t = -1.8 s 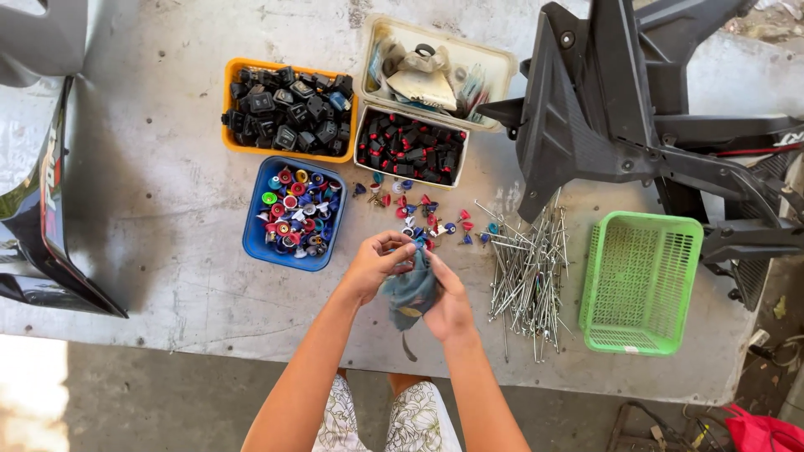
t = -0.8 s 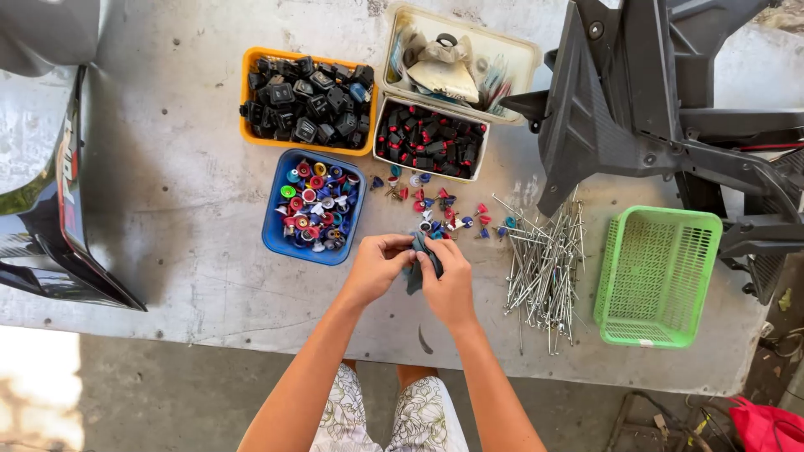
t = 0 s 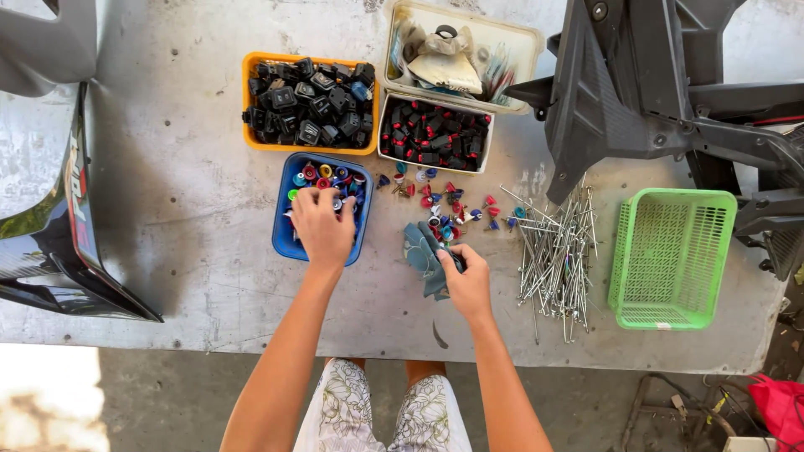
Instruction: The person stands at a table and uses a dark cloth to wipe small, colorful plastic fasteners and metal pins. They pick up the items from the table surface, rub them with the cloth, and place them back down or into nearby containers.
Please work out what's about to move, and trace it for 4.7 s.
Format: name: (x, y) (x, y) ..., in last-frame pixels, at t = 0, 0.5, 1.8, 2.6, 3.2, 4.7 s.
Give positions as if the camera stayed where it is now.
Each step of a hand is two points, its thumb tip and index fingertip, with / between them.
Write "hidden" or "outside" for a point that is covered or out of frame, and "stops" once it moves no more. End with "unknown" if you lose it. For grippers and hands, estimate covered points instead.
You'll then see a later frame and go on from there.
dark blue-grey cloth: (426, 257) (449, 275) (429, 221) (422, 260) (462, 266) (454, 285)
left hand: (355, 200)/(339, 196) (430, 249)/(432, 220) (422, 236)/(429, 227) (419, 247)/(421, 236) (442, 237)/(442, 242) (429, 243)/(436, 213)
right hand: (442, 256)/(442, 258) (462, 269)/(462, 270) (429, 238)/(426, 227) (426, 236)/(424, 233) (444, 251)/(442, 248) (480, 263)/(475, 268)

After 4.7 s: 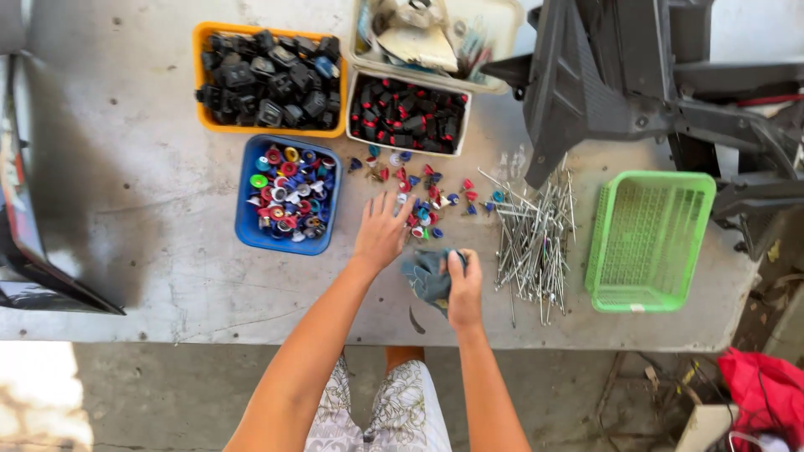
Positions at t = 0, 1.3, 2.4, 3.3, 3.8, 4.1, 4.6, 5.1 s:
dark blue-grey cloth: (428, 275) (431, 255) (399, 255) (387, 248) (402, 295) (424, 283) (430, 264) (411, 274)
silver cap fastener: (401, 198) (414, 237) (400, 215) (320, 201) (285, 194) hidden hidden hidden
red cap fastener: hidden hidden hidden hidden (375, 170) (375, 170) (380, 193) (362, 210)
left hand: (406, 229)/(412, 198) (418, 245)/(422, 234) (410, 220)/(404, 212) (374, 244)/(378, 223) (297, 200)/(282, 192) (367, 194)/(364, 181) (390, 198)/(386, 195) (392, 249)/(410, 206)
right hand: (455, 252)/(450, 258) (422, 246)/(420, 241) (410, 230)/(404, 229) (380, 239)/(382, 242) (428, 258)/(419, 274) (439, 251)/(433, 262) (434, 241)/(432, 232) (414, 245)/(406, 242)

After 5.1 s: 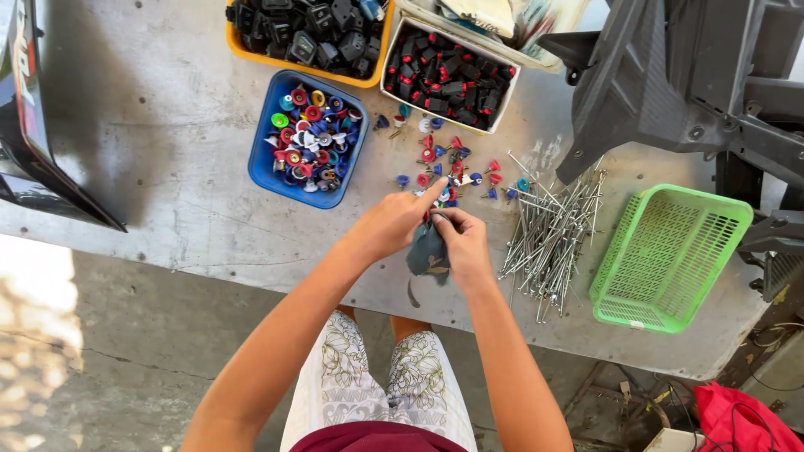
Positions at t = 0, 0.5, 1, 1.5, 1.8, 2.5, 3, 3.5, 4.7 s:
dark blue-grey cloth: (428, 249) (395, 235) (356, 260) (393, 241) (425, 257) (441, 245) (422, 248) (436, 264) (382, 273)
red cap fastener: (390, 174) (368, 188) hidden hidden hidden hidden hidden hidden hidden
blue cap fastener: (402, 181) (402, 181) (402, 181) (402, 181) (402, 181) (430, 237) (418, 259) (405, 284) hidden
left hand: (414, 219)/(442, 177) (377, 191)/(383, 187) (384, 222)/(395, 210) (341, 162)/(329, 136) (404, 187)/(389, 166) (430, 252)/(425, 227) (410, 257)/(413, 244) (392, 264)/(386, 280) (370, 226)/(379, 268)
right hand: (437, 219)/(429, 214) (407, 220)/(400, 208) (384, 216)/(376, 223) (435, 221)/(422, 242) (448, 245)/(439, 239) (446, 237)/(439, 225) (433, 263)/(433, 254) (414, 305)/(408, 296) (379, 257)/(373, 242)

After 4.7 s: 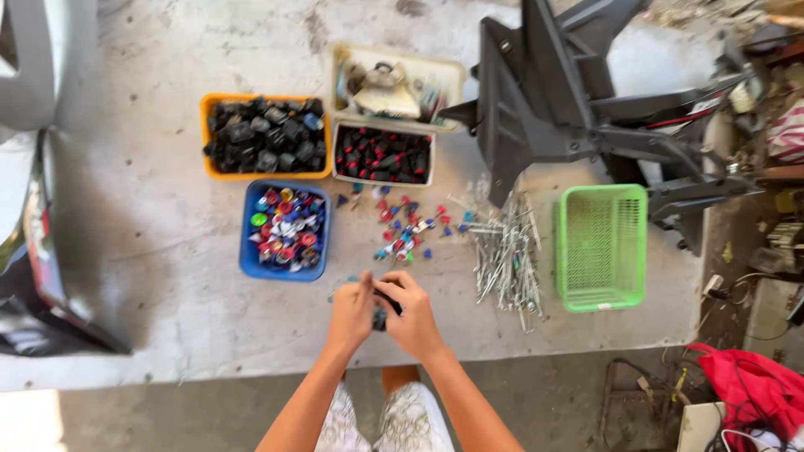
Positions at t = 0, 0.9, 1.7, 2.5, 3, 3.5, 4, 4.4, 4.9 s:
dark blue-grey cloth: (382, 308) (374, 315) (430, 299) (491, 374) (489, 392) (536, 394) outside (514, 371) (635, 376)
red cap fastener: hidden hidden (380, 230) (464, 301) (467, 282) (467, 294) (492, 300) (511, 305) (534, 310)
left hand: (364, 274)/(380, 309) (348, 254)/(347, 296) (384, 231)/(374, 230) (460, 309)/(462, 289) (459, 283)/(457, 290) (460, 280)/(452, 298) (533, 314)/(528, 328) (557, 290)/(550, 301) (542, 330)/(531, 322)
right hand: (376, 295)/(369, 284) (379, 286)/(373, 288) (459, 272)/(450, 275) (498, 342)/(493, 341) (496, 359)/(501, 338) (485, 370)/(488, 356) (576, 421)/(622, 417) (583, 330)/(584, 304) (599, 358)/(592, 340)

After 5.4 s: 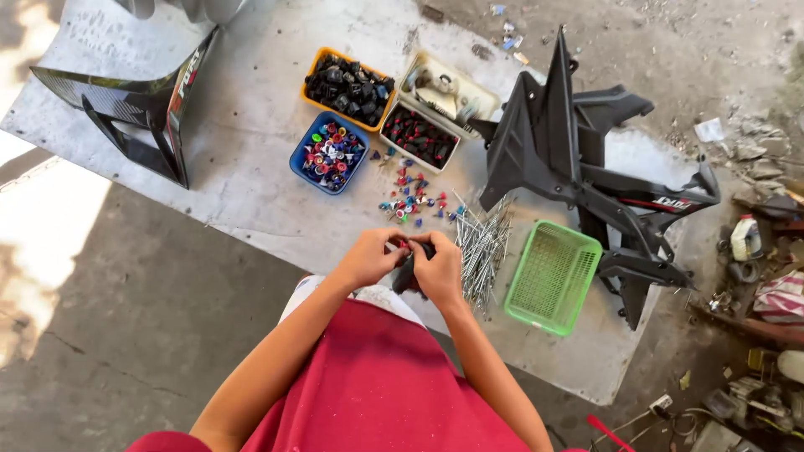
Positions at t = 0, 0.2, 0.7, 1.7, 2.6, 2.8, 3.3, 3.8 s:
dark blue-grey cloth: (411, 269) (386, 244) (372, 261) (399, 206) (414, 272) (384, 268) (329, 255) (329, 236)
red cap fastener: (403, 244) (387, 221) (330, 181) hidden hidden hidden hidden hidden
blue cap fastener: hidden hidden hidden (382, 187) (412, 233) (398, 226) (356, 210) hidden
left hand: (403, 252)/(409, 243) (386, 226)/(390, 215) (342, 181)/(337, 184) (384, 192)/(386, 182) (406, 232)/(408, 229) (395, 220)/(393, 224) (351, 205)/(347, 202) (332, 229)/(342, 220)
right hand: (411, 245)/(408, 242) (392, 217)/(390, 217) (389, 243)/(400, 240) (400, 206)/(409, 192) (416, 236)/(412, 246) (393, 234)/(398, 237) (354, 219)/(361, 210) (330, 226)/(330, 217)

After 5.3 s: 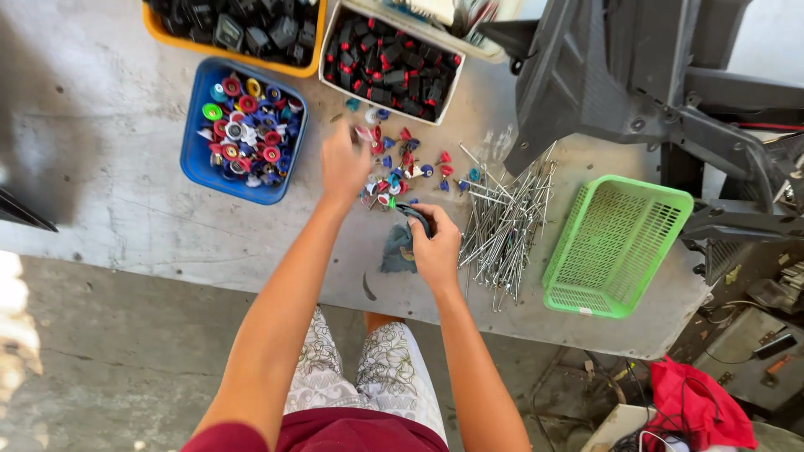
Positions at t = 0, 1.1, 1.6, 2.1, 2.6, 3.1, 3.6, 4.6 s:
dark blue-grey cloth: (404, 240) outside outside outside outside outside outside (351, 281)
silver cap fastener: (358, 134) outside outside (546, 417) outside outside hidden hidden
left hand: (366, 136)/(360, 134) outside outside (559, 420)/(554, 422) outside outside outside (247, 163)/(241, 168)
right hand: (415, 221)/(411, 208) outside outside outside outside outside outside (376, 281)/(371, 270)

